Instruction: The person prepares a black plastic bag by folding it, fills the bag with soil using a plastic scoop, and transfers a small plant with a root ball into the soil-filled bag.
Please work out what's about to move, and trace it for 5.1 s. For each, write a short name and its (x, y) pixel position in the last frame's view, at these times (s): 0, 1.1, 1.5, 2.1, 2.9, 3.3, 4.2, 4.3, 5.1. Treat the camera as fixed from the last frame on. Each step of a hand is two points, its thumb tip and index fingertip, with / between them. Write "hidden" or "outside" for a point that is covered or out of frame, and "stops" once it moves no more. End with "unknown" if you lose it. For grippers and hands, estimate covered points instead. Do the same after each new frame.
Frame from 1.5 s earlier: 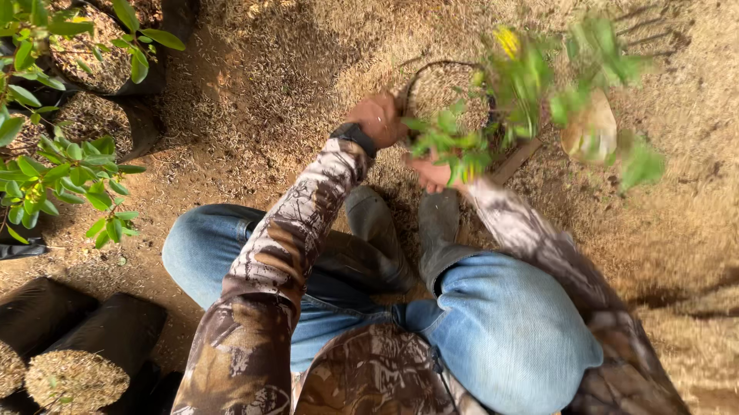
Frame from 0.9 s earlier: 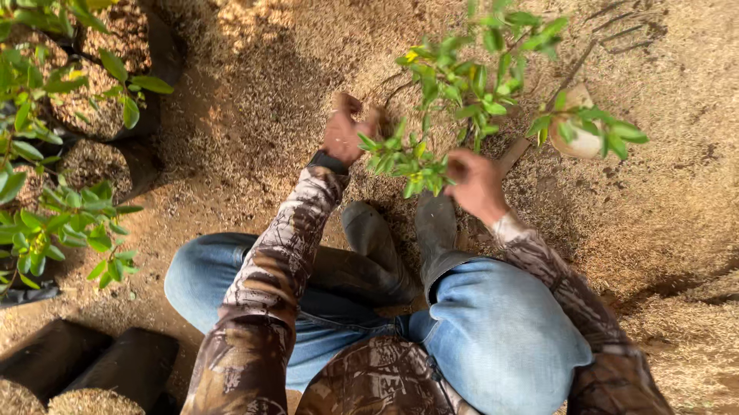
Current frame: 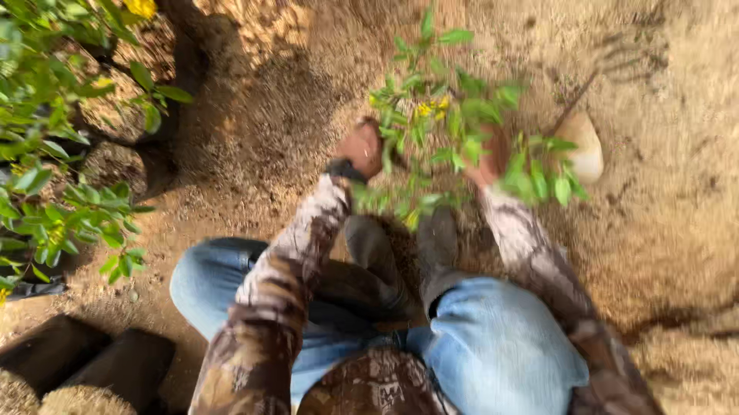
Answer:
yellow-flowered plant in a black bag: (430, 144) (414, 140) (411, 154) (414, 158) (417, 168) (426, 161) (435, 140) (438, 121) (424, 161)
cream plastic scoop: (580, 148) (562, 133) (562, 161) (524, 164) (526, 28) (541, 46) (503, 26) (514, 24) (559, 44)
left hand: (394, 134)/(378, 126) (391, 140)/(366, 114) (391, 153)/(370, 118) (395, 156)/(369, 123) (389, 152)/(382, 132) (311, 56)/(291, 47) (423, 150)/(431, 100) (438, 129)/(447, 83) (419, 183)/(421, 119)
right hand: (461, 126)/(472, 111) (566, 151)/(563, 149) (561, 161)/(571, 161) (533, 177)/(534, 165) (539, 29)/(572, 8) (554, 44)/(570, 20) (528, 35)/(535, 13) (532, 43)/outside (560, 40)/(595, 32)

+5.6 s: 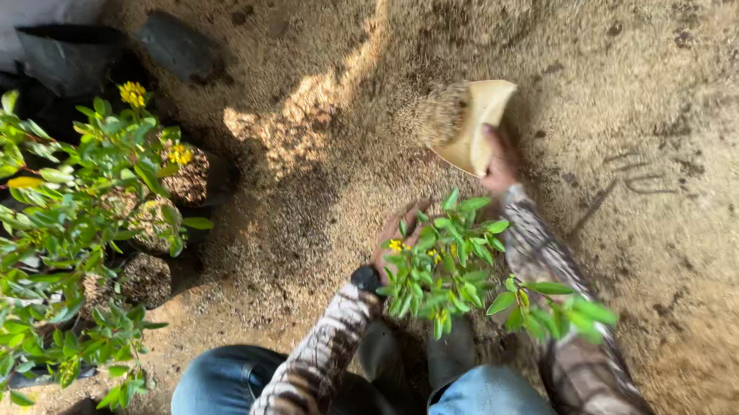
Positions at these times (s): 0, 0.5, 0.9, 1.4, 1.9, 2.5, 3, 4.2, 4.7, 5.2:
yellow-flowered plant in a black bag: (436, 256) (431, 213) (433, 209) (434, 226) (420, 232) (422, 226) (430, 232) (430, 228) (436, 239) (438, 245)
cream plastic scoop: (473, 127) (511, 250) (548, 232) (544, 187) stops
left hand: (427, 230)/(420, 198) (434, 217)/(435, 200) (415, 230)/(414, 217) (405, 245)/(405, 210) (385, 241)/(404, 217) (401, 224)/(387, 192) (391, 268)/(390, 238) (399, 248)/(398, 229) (404, 248)/(398, 234) (384, 232)/(363, 220)
right hand: (492, 127)/(486, 121) (540, 279)/(552, 251) (548, 265)/(601, 249) (462, 247)/(460, 233) (465, 222)/(469, 213) (439, 214)/(439, 204) (473, 244)/(479, 228) (461, 251)/(468, 251) (467, 221)/(466, 207) (460, 218)/(462, 203)

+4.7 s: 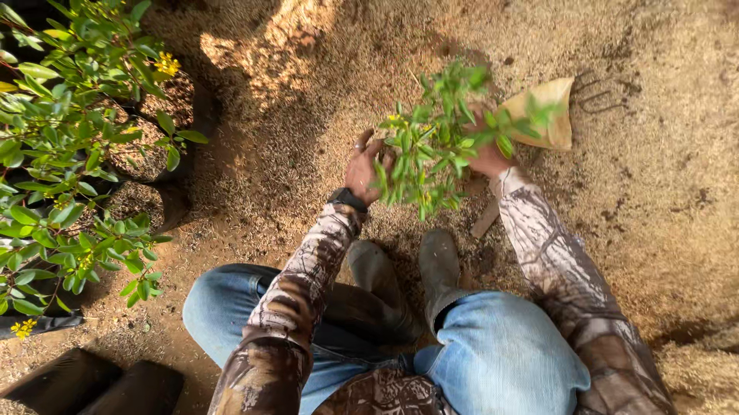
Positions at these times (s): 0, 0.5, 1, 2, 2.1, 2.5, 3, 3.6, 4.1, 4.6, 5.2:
yellow-flowered plant in a black bag: (430, 148) (430, 157) (423, 148) (427, 148) (415, 148) (319, 144) outside outside outside hidden hidden
black plastic bag: hidden hidden hidden hidden hidden hidden hidden hidden hidden (562, 298) (587, 330)
left hand: (399, 153)/(391, 144) (376, 149)/(354, 142) (385, 156)/(378, 165) (391, 169)/(391, 169) (384, 152)/(381, 162) (277, 167)/(288, 190) outside outside outside (237, 230)/(248, 235) (471, 218)/(461, 212)
right hand: (460, 129)/(459, 117) (453, 126)/(455, 113) (454, 154)/(458, 154) (457, 146)/(456, 145) (461, 137)/(459, 138) (436, 115)/(440, 125) (309, 182)/(333, 190) (251, 185)/(264, 188) (384, 160)/(382, 159) (595, 276)/(592, 276) (563, 293)/(566, 299)

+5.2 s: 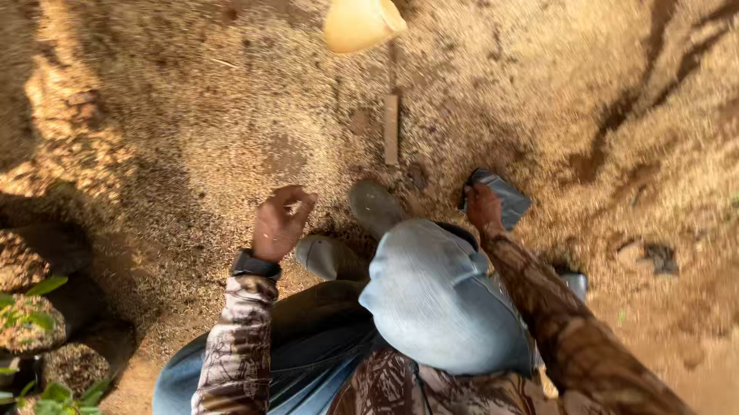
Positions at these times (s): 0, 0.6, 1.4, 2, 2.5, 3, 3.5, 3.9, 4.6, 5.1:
black plastic bag: (499, 198) (294, 172) (271, 174) (273, 164) (287, 207) (226, 170) (215, 165) (291, 183) (273, 168) (249, 188)
left hand: (314, 196)/(308, 195) (294, 178)/(292, 183) (232, 209)/(219, 222) (253, 218)/(242, 219) (237, 216)/(201, 188) (189, 218)/(176, 217) (154, 217)/(158, 218) (213, 195)/(212, 191) (184, 200)/(207, 187) (208, 227)/(196, 207)
right hand: (463, 185)/(471, 186) (305, 180)/(310, 174) (309, 152)/(309, 126) (317, 124)/(311, 123) (270, 131)/(274, 138) (266, 144)/(264, 145) (287, 171)/(284, 169) (270, 158)/(255, 173) (278, 153)/(253, 173) (263, 135)/(255, 150)

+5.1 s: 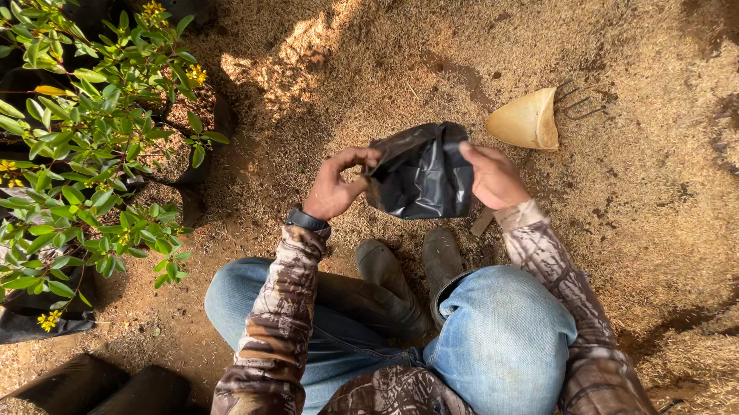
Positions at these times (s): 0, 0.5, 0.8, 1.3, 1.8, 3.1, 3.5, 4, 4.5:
cream plastic scoop: (525, 121) (525, 121) (525, 121) (525, 121) (525, 121) (432, 121) (354, 209) (355, 158) (357, 91)
black plastic bag: (420, 172) (429, 150) (427, 155) (479, 188) (427, 188) (269, 170) (270, 174) (265, 173) (252, 173)
left hand: (368, 178)/(375, 158) (358, 164)/(356, 154) (353, 144)/(354, 139) (403, 173)/(422, 133) (380, 184)/(357, 156) (231, 204)/(218, 175) (233, 202)/(220, 174) (227, 197)/(211, 169) (216, 196)/(198, 171)
right hand: (466, 143)/(444, 149) (486, 154)/(464, 154) (492, 166)/(473, 179) (472, 170)/(449, 175) (424, 170)/(406, 169) (472, 146)/(470, 133) (411, 208)/(408, 198) (417, 169)/(416, 146) (392, 105)/(412, 91)

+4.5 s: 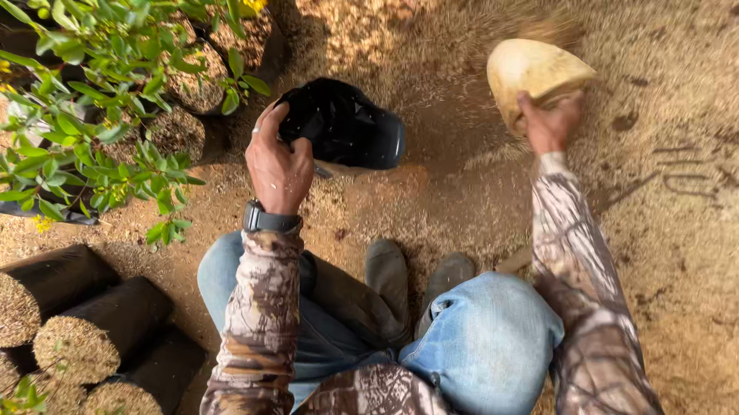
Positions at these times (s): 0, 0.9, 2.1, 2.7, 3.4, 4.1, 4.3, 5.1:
cream plastic scoop: (536, 81) (620, 41) (588, 144) (584, 66) (491, 201) (576, 178) (586, 180) (586, 180)
black plastic bag: (339, 127) (415, 127) (456, 142) (467, 154) (426, 164) (448, 181) (447, 178) (448, 162)
left hand: (294, 142)/(283, 107) (366, 154)/(359, 122) (407, 159)/(406, 118) (420, 163)/(420, 125) (425, 195)/(426, 154) (421, 190)/(403, 177) (443, 184)/(428, 177) (406, 167)/(396, 158)
right hand: (510, 88)/(539, 78) (580, 70)/(641, 61) (590, 169)/(589, 165) (582, 96)/(579, 100) (534, 201)/(532, 181) (592, 194)/(618, 194) (499, 186)/(530, 179) (423, 179)/(426, 179)

